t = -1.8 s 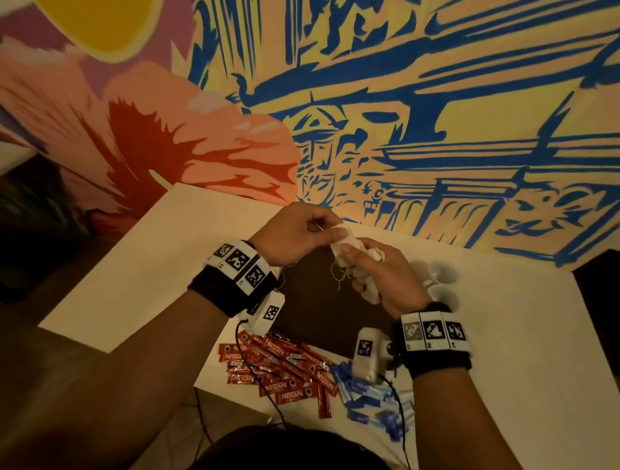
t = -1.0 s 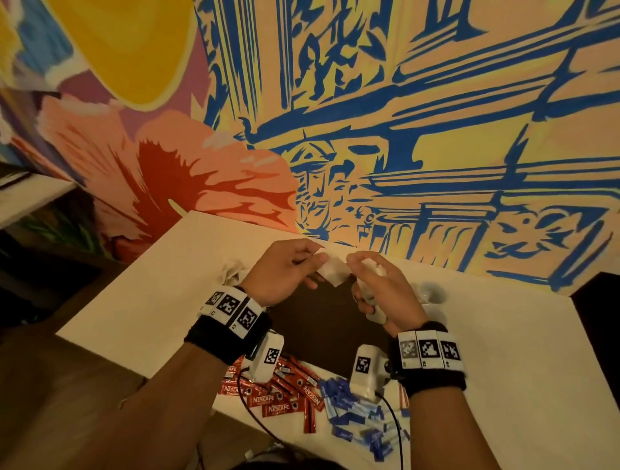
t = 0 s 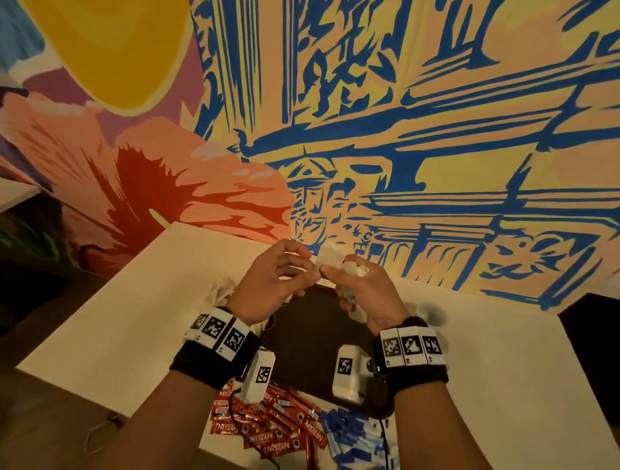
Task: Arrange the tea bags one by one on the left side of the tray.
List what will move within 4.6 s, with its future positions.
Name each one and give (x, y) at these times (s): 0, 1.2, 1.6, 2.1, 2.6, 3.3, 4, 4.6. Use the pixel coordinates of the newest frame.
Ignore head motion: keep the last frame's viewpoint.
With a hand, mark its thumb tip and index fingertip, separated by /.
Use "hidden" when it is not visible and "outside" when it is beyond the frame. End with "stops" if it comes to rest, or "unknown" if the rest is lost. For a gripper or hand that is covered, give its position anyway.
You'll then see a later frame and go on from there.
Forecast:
bunch of white tea bags: (355, 283) (311, 273) (325, 289) (334, 295) (348, 299) (342, 294) (380, 261) (390, 281)
white tea bag: (331, 257) (274, 253) (270, 258) (281, 297) (284, 299) hidden hidden hidden
white tea bag: hidden hidden hidden hidden hidden hidden (351, 245) (356, 299)
left hand: (318, 274)/(308, 256) (274, 243)/(273, 245) (271, 249)/(269, 251) (284, 292)/(284, 292) (282, 290)/(285, 290) (293, 258)/(295, 255) (349, 258)/(348, 254) (355, 289)/(354, 297)
right hand: (325, 268)/(329, 268) (293, 260)/(293, 258) (314, 278)/(309, 277) (330, 279)/(321, 281) (342, 286)/(333, 287) (334, 274)/(326, 280) (355, 245)/(355, 245) (365, 275)/(363, 280)

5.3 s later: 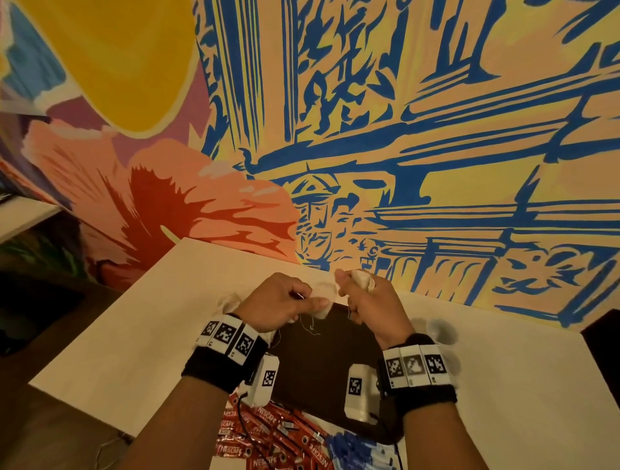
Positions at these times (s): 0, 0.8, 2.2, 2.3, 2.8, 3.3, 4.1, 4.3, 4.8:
bunch of white tea bags: (362, 282) (347, 298) (338, 331) (337, 334) (333, 338) (332, 324) (327, 333) stops
white tea bag: (322, 298) (285, 305) hidden hidden hidden hidden hidden hidden hidden
white tea bag: hidden hidden (314, 329) (312, 332) (308, 332) (290, 305) (286, 320) (286, 320) hidden
left hand: (326, 299)/(316, 313) (282, 302)/(281, 305) (316, 319)/(320, 320) (316, 331)/(318, 327) (312, 333)/(313, 332) (291, 304)/(288, 305) (285, 314)/(288, 310) (283, 307)/(286, 303) (298, 306)/(303, 303)
right hand: (339, 270)/(339, 285) (330, 298)/(332, 296) (314, 336)/(320, 333) (313, 340)/(318, 337) (313, 342)/(316, 346) (317, 328)/(313, 323) (323, 322)/(312, 326) (327, 324)/(315, 328) (325, 328)/(313, 323)

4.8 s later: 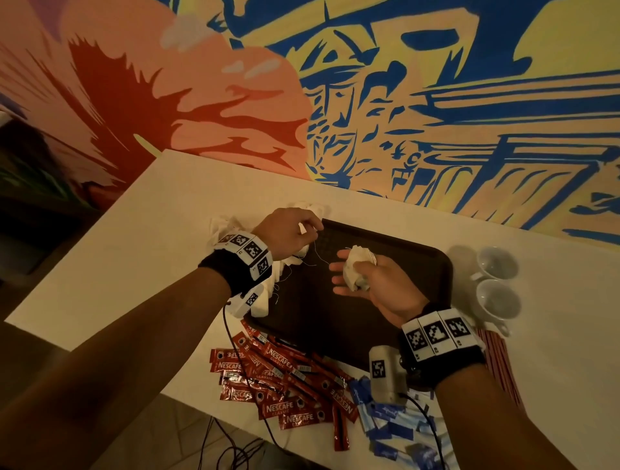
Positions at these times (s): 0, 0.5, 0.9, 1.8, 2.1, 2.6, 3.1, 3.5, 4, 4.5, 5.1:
bunch of white tea bags: (357, 266) (351, 267) (362, 262) (343, 277) (349, 273) (367, 279) (420, 322) (443, 400) (396, 396) (373, 328) hidden
white tea bag: hidden (334, 270) (314, 256) (292, 264) (291, 256) (295, 258) hidden hidden hidden hidden hidden
white tea bag: hidden hidden hidden hidden hidden hidden (391, 317) (393, 380) (354, 384) (284, 288) (293, 265)
left hand: (314, 233)/(321, 229) (333, 255)/(338, 247) (315, 244)/(321, 241) (291, 249)/(295, 249) (288, 242)/(293, 241) (300, 232)/(300, 222) (377, 302)/(383, 294) (381, 372)/(382, 362) (342, 365)/(348, 353) (284, 270)/(281, 265) (290, 260)/(295, 254)
right hand: (353, 263)/(336, 256) (339, 256)/(328, 261) (349, 250)/(339, 262) (336, 264)/(327, 275) (343, 260)/(332, 272) (364, 275)/(352, 272) (397, 317)/(387, 304) (414, 390)/(399, 376) (388, 371)/(355, 366) (368, 325)/(356, 316) (348, 299)/(348, 290)

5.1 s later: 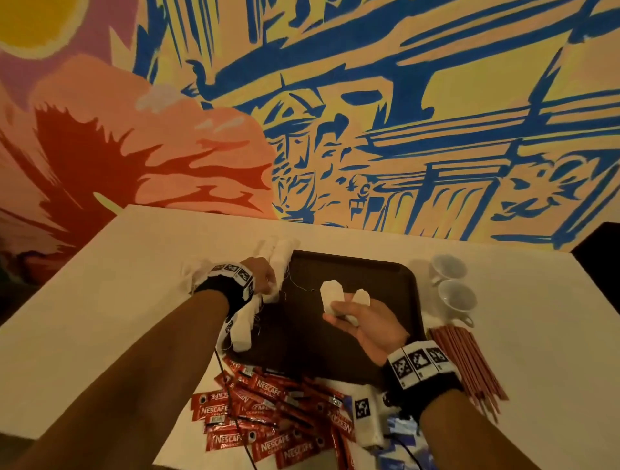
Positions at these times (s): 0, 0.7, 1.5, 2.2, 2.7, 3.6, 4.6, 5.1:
white tea bag: (332, 296) (358, 289) (352, 342) (298, 332) (273, 303) (241, 268) hidden hidden
white tea bag: (359, 302) (392, 299) (403, 364) (342, 343) (353, 349) (300, 311) (276, 302) (272, 302)
left hand: (269, 288)/(272, 283) (306, 255)/(301, 256) (350, 332)/(353, 329) (292, 327)/(295, 319) (327, 340)/(339, 338) (245, 275)/(239, 262) (264, 285)/(264, 278) (259, 275)/(267, 276)
right hand: (332, 305)/(329, 299) (357, 303)/(356, 290) (403, 350)/(366, 336) (350, 351)/(356, 346) (357, 356)/(364, 352) (303, 320)/(303, 312) (280, 304)/(284, 300) (276, 308)/(280, 302)

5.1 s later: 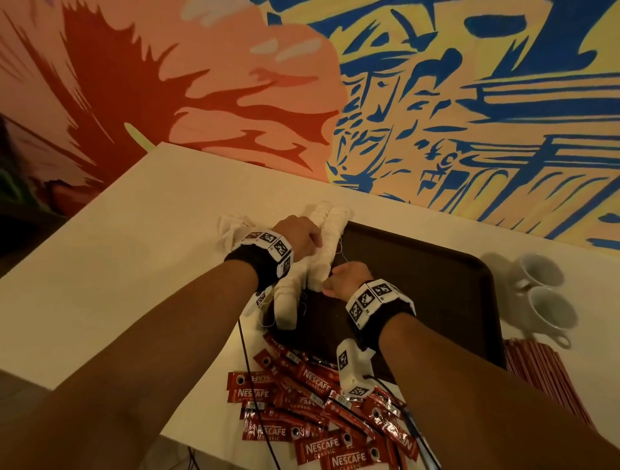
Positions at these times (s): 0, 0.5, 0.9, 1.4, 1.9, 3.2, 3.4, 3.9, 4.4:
handful of white tea bags: hidden (244, 298) (244, 298) (242, 294) (241, 291) (228, 283) (234, 293) (245, 277) (291, 285)
left hand: (310, 245)/(318, 248) (233, 229)/(238, 225) (212, 315)/(207, 296) (226, 307)/(216, 307) (218, 287)/(213, 252) (215, 284)/(221, 285) (219, 296)/(229, 298) (217, 278)/(220, 261) (219, 316)/(201, 294)
right hand: (323, 286)/(326, 278) (298, 281)/(301, 272) (246, 317)/(260, 285) (234, 313)/(263, 279) (238, 307)/(248, 278) (245, 271)/(236, 268) (237, 276)/(230, 272) (227, 278)/(219, 278) (288, 299)/(270, 279)

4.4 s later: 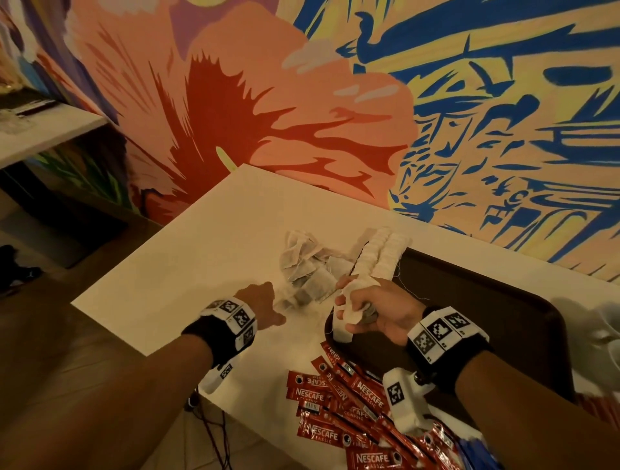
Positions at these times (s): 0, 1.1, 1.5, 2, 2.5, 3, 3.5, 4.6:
handful of white tea bags: (356, 298) (359, 318) (363, 316) (388, 315) (413, 312) (425, 317) (441, 305) (531, 307)
small clump of tea bags: (308, 287) (320, 283) (316, 280) (293, 275) (276, 246) (312, 217) (394, 252) (490, 299)
left hand: (285, 318)/(269, 297) (325, 282)/(311, 279) (330, 284)/(285, 259) (295, 282)/(285, 284) (280, 255)/(265, 229) (326, 217)/(308, 214) (411, 256)/(403, 244) (517, 315)/(501, 310)
right hand: (352, 310)/(337, 290) (341, 330)/(351, 314) (348, 326)/(360, 307) (368, 327)/(372, 308) (400, 324)/(394, 298) (404, 309)/(405, 296) (412, 304)/(420, 280) (513, 295)/(517, 274)

